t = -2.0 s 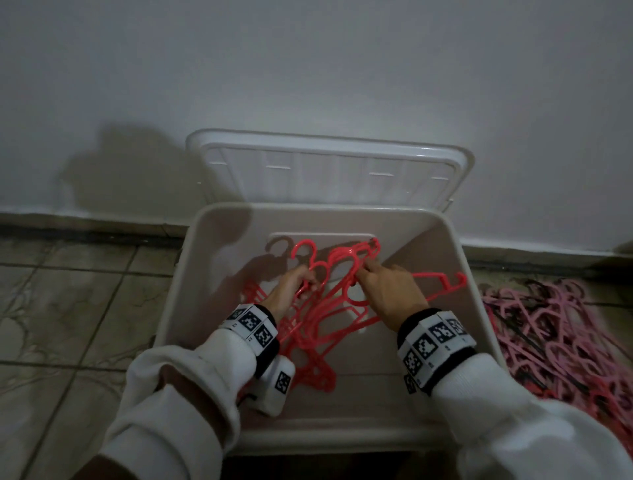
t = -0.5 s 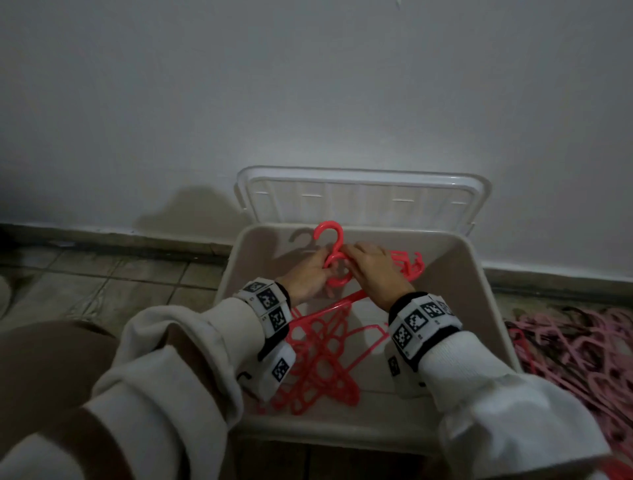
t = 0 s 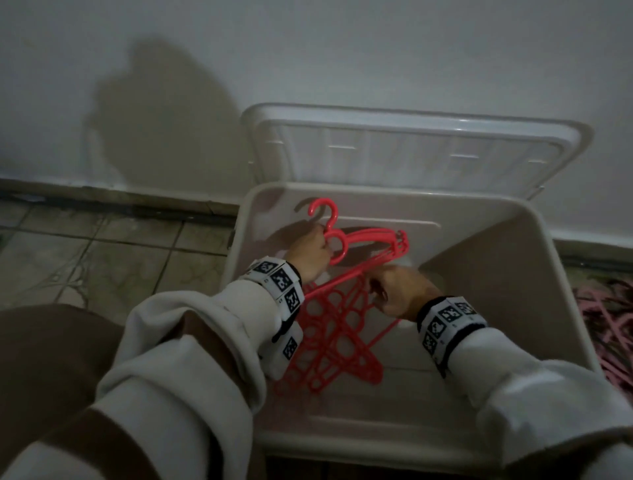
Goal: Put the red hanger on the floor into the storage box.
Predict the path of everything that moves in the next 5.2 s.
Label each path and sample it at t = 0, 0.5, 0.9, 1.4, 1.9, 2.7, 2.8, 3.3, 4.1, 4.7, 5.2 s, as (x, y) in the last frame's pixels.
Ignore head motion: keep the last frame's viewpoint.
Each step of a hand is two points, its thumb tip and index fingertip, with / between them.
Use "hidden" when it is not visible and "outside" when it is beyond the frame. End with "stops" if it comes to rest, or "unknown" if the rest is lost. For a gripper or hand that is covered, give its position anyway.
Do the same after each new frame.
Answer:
stack of red hangers: (334, 259) (333, 261) (337, 249) (337, 249) (360, 268) (367, 263) (371, 265) (374, 275) (338, 257) (332, 260) (333, 260)
red hanger: hidden (342, 340) (357, 311) (376, 296) (431, 270) (384, 278) (388, 276) (384, 279) hidden hidden hidden
red hanger: hidden hidden hidden hidden hidden hidden hidden hidden hidden (356, 324) (371, 314)
left hand: (329, 243)/(329, 236) (325, 248)/(326, 243) (329, 232)/(330, 233) (330, 230)/(331, 230) (357, 252)/(362, 259) (379, 252)/(371, 237) (381, 254)/(371, 239) (385, 251)/(377, 247) (325, 230)/(321, 230) (323, 231)/(320, 238) (325, 231)/(320, 237)
right hand: (374, 292)/(367, 286) (336, 315)/(333, 313) (400, 302)/(398, 311) (443, 300)/(432, 308) (446, 294)/(459, 269) (374, 271)/(380, 300) (381, 267)/(394, 291) (386, 285)/(387, 286) (372, 311)/(352, 279) (365, 305)/(364, 283) (393, 290)/(377, 277)

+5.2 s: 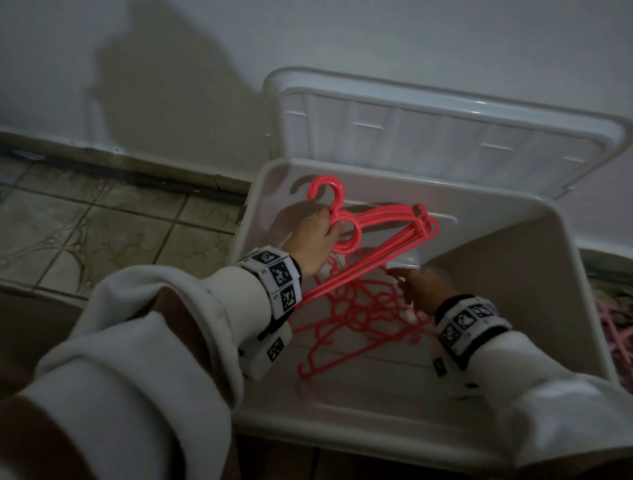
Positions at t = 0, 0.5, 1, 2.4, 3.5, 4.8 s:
stack of red hangers: (346, 245) (359, 246) (365, 251) (365, 255) (347, 248) (350, 242)
red hanger: (376, 305) (470, 311) (422, 262) (372, 257) hidden hidden
red hanger: hidden hidden hidden hidden (365, 297) (401, 335)
left hand: (340, 214)/(333, 221) (360, 211)/(352, 214) (375, 214)/(385, 235) (368, 223)/(374, 241) (349, 220)/(348, 236) (350, 210)/(353, 222)
right hand: (401, 282)/(385, 268) (466, 293)/(465, 301) (451, 249)/(444, 256) (400, 247)/(396, 255) (391, 277)/(383, 279) (401, 299)/(389, 306)

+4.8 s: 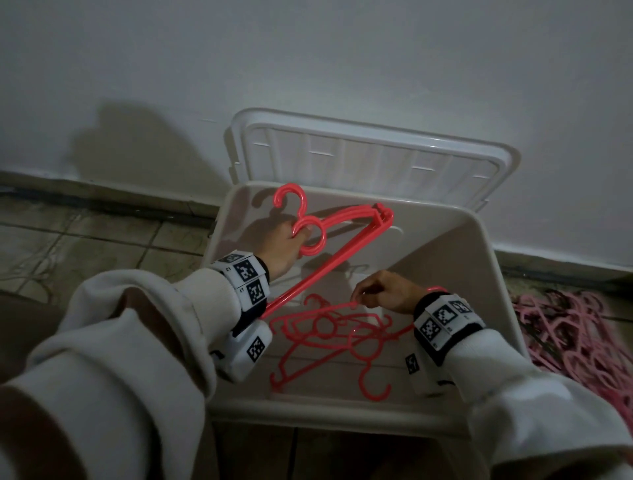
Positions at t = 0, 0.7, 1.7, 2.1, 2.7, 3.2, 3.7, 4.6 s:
stack of red hangers: (311, 250) (316, 259) (326, 264) (331, 262) (325, 261) (327, 260) (322, 246) (313, 270)
red hanger: (361, 332) (372, 275) (348, 271) (346, 260) hidden hidden hidden hidden
red hanger: hidden hidden hidden hidden hidden hidden (359, 321) (396, 275)
left hand: (309, 223)/(312, 233) (326, 240)/(325, 255) (339, 249)/(338, 262) (338, 264)/(336, 263) (339, 258)/(333, 263) (341, 258)/(340, 255) (334, 239)/(335, 243) (319, 254)/(313, 266)
right hand: (360, 300)/(349, 306) (399, 251)/(413, 267) (362, 282)/(361, 278) (353, 285)/(352, 283) (347, 288)/(356, 273) (363, 272)/(354, 275) (395, 288)/(387, 293) (445, 227)/(443, 244)

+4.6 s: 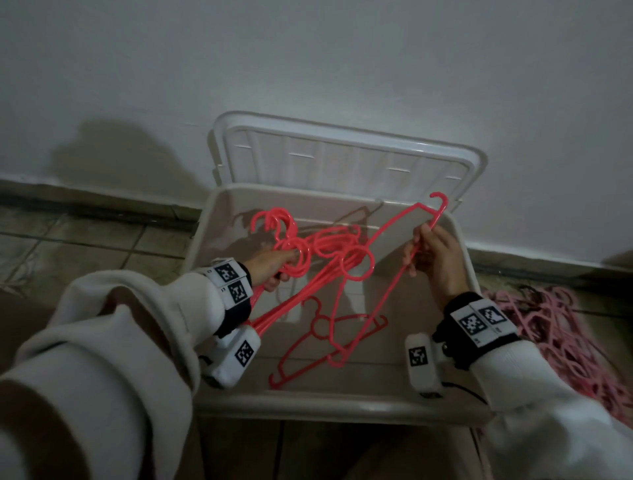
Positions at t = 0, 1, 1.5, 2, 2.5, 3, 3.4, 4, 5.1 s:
stack of red hangers: (295, 269) (305, 272) (322, 283) (329, 298) (328, 298) (333, 289) (300, 269) (292, 278) (310, 276)
red hanger: (374, 272) (320, 282) hidden hidden hidden hidden hidden hidden hidden
red hanger: (324, 339) (324, 339) (324, 339) (324, 339) (324, 339) (324, 339) (324, 339) (318, 335) (374, 290)
left hand: (301, 254)/(295, 265) (322, 272)/(308, 272) (325, 286)/(327, 285) (318, 310)/(330, 285) (315, 290)/(316, 288) (346, 281)/(341, 272) (304, 257)/(300, 264) (296, 265)/(297, 266) (322, 258)/(316, 269)
right hand: (419, 225)/(417, 241) (312, 316)/(297, 314) (348, 285)/(346, 234) (345, 283)/(342, 278) (346, 286)/(337, 270) (343, 278)/(332, 260) (376, 264)/(377, 247) (325, 314)/(324, 308) (373, 262)/(370, 267)

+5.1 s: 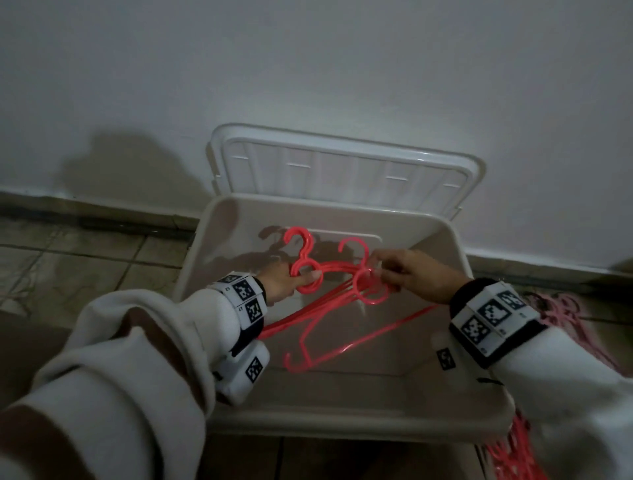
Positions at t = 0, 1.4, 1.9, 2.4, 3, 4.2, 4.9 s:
stack of red hangers: (308, 287) (340, 314) (355, 314) (366, 315) (372, 313) stops
tangled bunch of red hangers: hidden hidden hidden hidden hidden (566, 478) outside
left hand: (320, 268)/(314, 279) (316, 292)/(319, 297) unknown
right hand: (371, 272)/(368, 277) (356, 319)/(351, 323) unknown

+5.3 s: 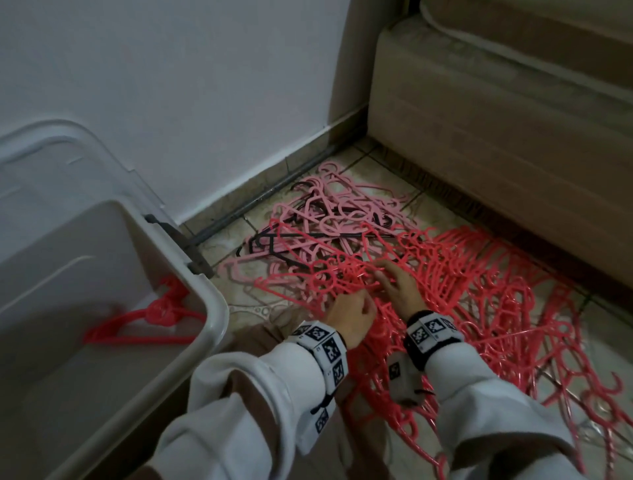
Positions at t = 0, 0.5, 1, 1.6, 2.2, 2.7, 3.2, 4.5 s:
tangled bunch of red hangers: (376, 297) (384, 303) (372, 302) (388, 301) (391, 306) (390, 300) (387, 296) (372, 284)
left hand: (373, 303)/(372, 305) (377, 344)/(380, 339) (335, 321)/(321, 316) (353, 322)/(341, 305) (358, 340)/(335, 328) (374, 332)/(356, 327) (383, 339)/(356, 313) (368, 313)/(366, 302)
right hand: (375, 271)/(368, 267) (400, 313)/(391, 306) (377, 300)/(367, 294) (427, 303)/(439, 296) (420, 310)/(434, 311) (421, 326)/(423, 322) (393, 306)/(405, 303) (378, 299)/(379, 288)

